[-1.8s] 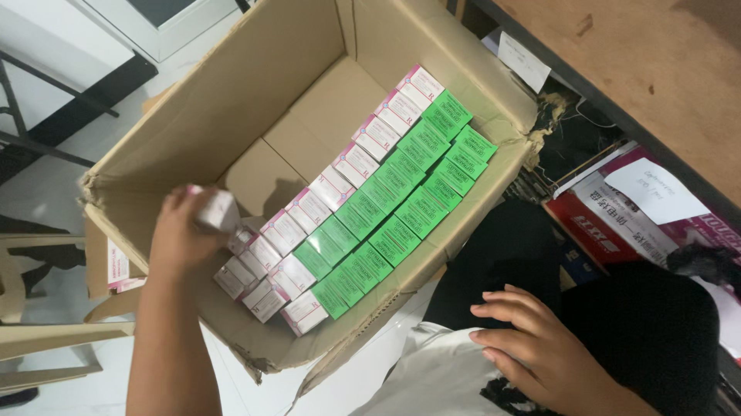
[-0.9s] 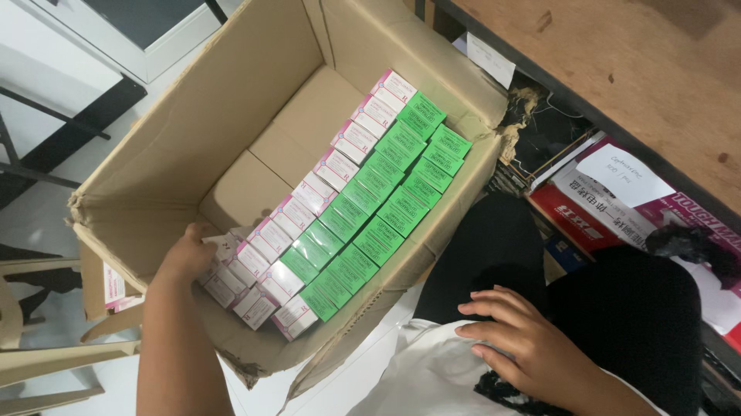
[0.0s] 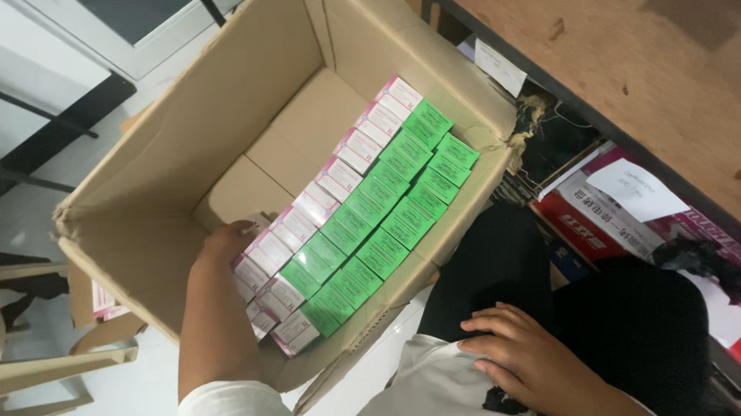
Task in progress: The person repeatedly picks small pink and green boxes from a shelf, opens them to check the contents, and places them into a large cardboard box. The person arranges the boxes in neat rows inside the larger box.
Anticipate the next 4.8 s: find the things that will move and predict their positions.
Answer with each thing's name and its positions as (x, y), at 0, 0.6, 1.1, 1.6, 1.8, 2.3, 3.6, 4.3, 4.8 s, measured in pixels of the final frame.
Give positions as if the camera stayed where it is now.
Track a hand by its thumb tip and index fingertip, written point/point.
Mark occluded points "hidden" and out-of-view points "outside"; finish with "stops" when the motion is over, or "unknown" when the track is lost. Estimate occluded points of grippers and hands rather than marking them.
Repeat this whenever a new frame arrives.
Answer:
small white and pink medicine box: hidden outside outside outside outside (721, 410) (721, 404) (720, 408) outside
left hand: (258, 233)/(250, 222) (332, 207)/(329, 178) (540, 394)/(574, 371) (612, 377)/(610, 335) (632, 393)/(606, 297) (593, 374)/(620, 335) (624, 388)/(618, 343) (631, 401)/(625, 351) (626, 398)/(643, 359)
right hand: (480, 368)/(461, 348) (568, 365)/(560, 342) outside outside outside outside/(697, 379) outside outside (691, 405)/(689, 387)

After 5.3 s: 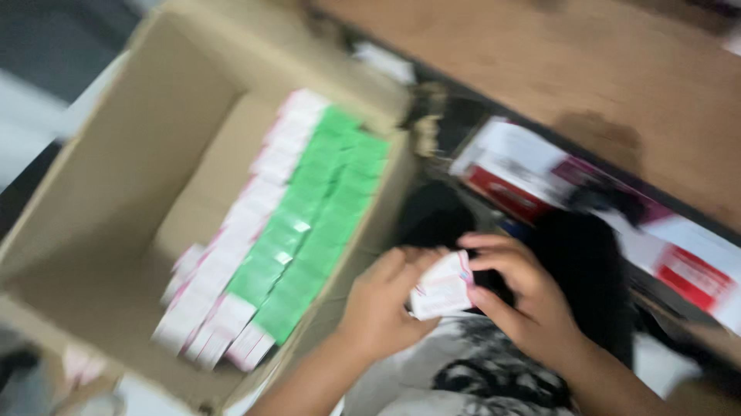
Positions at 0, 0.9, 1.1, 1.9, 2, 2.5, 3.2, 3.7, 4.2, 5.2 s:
small white and pink medicine box: (442, 285) (205, 225) (215, 226) (204, 237) stops
small white and pink medicine box: outside outside outside outside outside outside outside (539, 303) (529, 308) (539, 315)
left hand: (433, 309)/(434, 251) (197, 222)/(208, 213) (200, 231)/(210, 209) (379, 272)/(390, 245) (433, 316)/(451, 292) (508, 349)/(529, 335) (519, 319)/(506, 260) (539, 317)/(545, 241) (505, 325)/(537, 270) (514, 319)/(531, 264)
right hand: (475, 294)/(471, 273) (414, 296)/(405, 277) (411, 298)/(403, 280) (415, 303)/(408, 280) (425, 312)/(415, 288) (551, 344)/(533, 316) outside (546, 350)/(568, 309) (538, 364)/(549, 312) (536, 386)/(578, 328)

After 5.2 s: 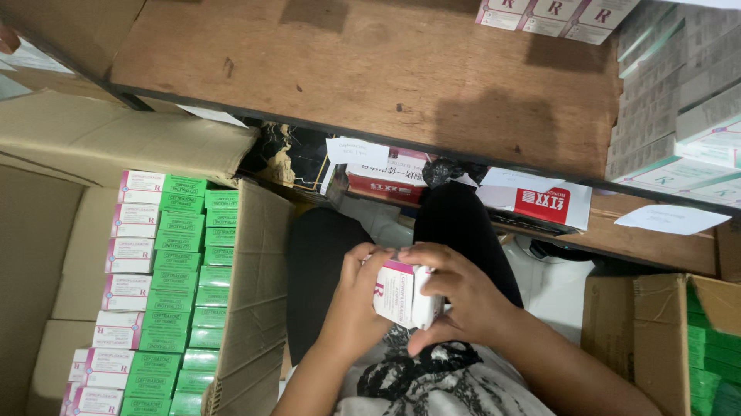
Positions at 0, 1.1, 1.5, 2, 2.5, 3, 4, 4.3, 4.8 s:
small white and pink medicine box: (405, 294) (390, 269) (219, 305) (44, 328) (118, 327) (102, 321) stops
small white and pink medicine box: hidden hidden hidden hidden hidden hidden outside (479, 12) (421, 261)
left hand: (399, 303)/(389, 251) (391, 306)/(356, 240) (218, 345)/(168, 307) (71, 335)/outside (105, 343)/(100, 326) (189, 277)/(167, 245) (377, 299)/(368, 277) (398, 281)/(348, 230) (409, 272)/(387, 239)
right hand: (422, 357)/(431, 293) (380, 308)/(368, 228) (321, 343)/(297, 264) (337, 315)/(317, 290) (332, 324)/(315, 307) (331, 307)/(312, 290) outside (457, 95)/(520, 8) (435, 273)/(419, 226)

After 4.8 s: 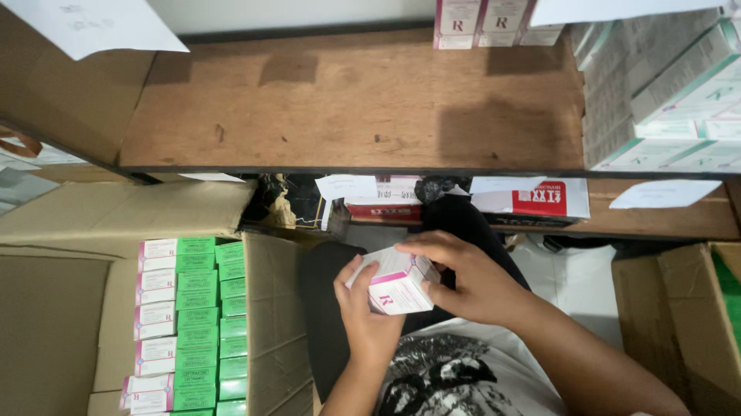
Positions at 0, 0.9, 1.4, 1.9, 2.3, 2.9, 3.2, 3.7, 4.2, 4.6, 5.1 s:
small white and pink medicine box: (399, 281) (393, 282) (392, 288) (404, 301) (401, 300) (391, 290) (386, 281) (398, 289) (393, 297) (398, 292) (377, 279)
left hand: (406, 292)/(376, 263) (413, 300)/(366, 266) (406, 300)/(363, 269) (423, 316)/(378, 273) (421, 308)/(374, 275) (411, 302)/(358, 269) (407, 302)/(359, 268) (419, 304)/(369, 270) (420, 307)/(377, 272) (420, 303)/(378, 271) (402, 290)/(359, 269)
right hand: (424, 289)/(400, 246) (442, 266)/(420, 267) (415, 295)/(420, 278) (408, 321)/(406, 241) (419, 319)/(423, 291) (418, 328)/(403, 281) (417, 317)/(417, 284) (406, 300)/(417, 285) (409, 304)/(392, 278) (409, 299)/(391, 266) (376, 300)/(358, 258)

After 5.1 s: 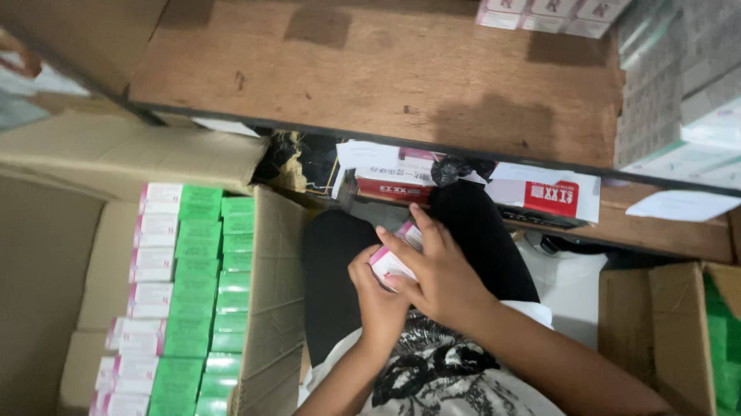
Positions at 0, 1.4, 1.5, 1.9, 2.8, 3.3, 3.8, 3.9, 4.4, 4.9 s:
small white and pink medicine box: (396, 259) (126, 304) stops
small white and pink medicine box: hidden hidden hidden outside (521, 131) (462, 212) (426, 238) stops
left hand: (418, 275)/(378, 246) (111, 312)/(99, 292) (70, 305)/(50, 286) (339, 308)/(359, 296) (470, 297)/(474, 285) (422, 251)/(404, 209) (386, 228)/(417, 226) stops
right hand: (395, 280)/(385, 234) (319, 321)/(302, 306) (318, 315)/(300, 300) (360, 289)/(359, 281) outside (468, 226)/(484, 178) (455, 245)/(445, 200) (454, 246)/(447, 199) (466, 240)/(461, 193) (477, 226)/(466, 198)

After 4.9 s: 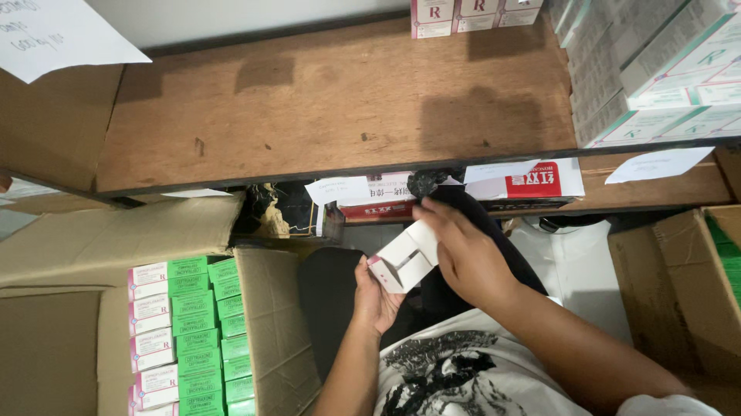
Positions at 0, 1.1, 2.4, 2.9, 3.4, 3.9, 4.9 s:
small white and pink medicine box: (401, 261) (391, 258) (397, 276) (397, 268) (385, 254) (383, 252) (290, 322)
left hand: (361, 257)/(397, 250) (349, 258)/(385, 243) (359, 256)/(396, 248) (357, 254)/(396, 247) (354, 255)/(384, 243) (354, 260)/(373, 241) (301, 355)/(259, 309)
right hand: (440, 241)/(421, 217) (440, 266)/(426, 260) (417, 312)/(392, 242) (411, 280)/(407, 248) (403, 252)/(396, 227) (397, 253)/(385, 240) (316, 350)/(290, 328)

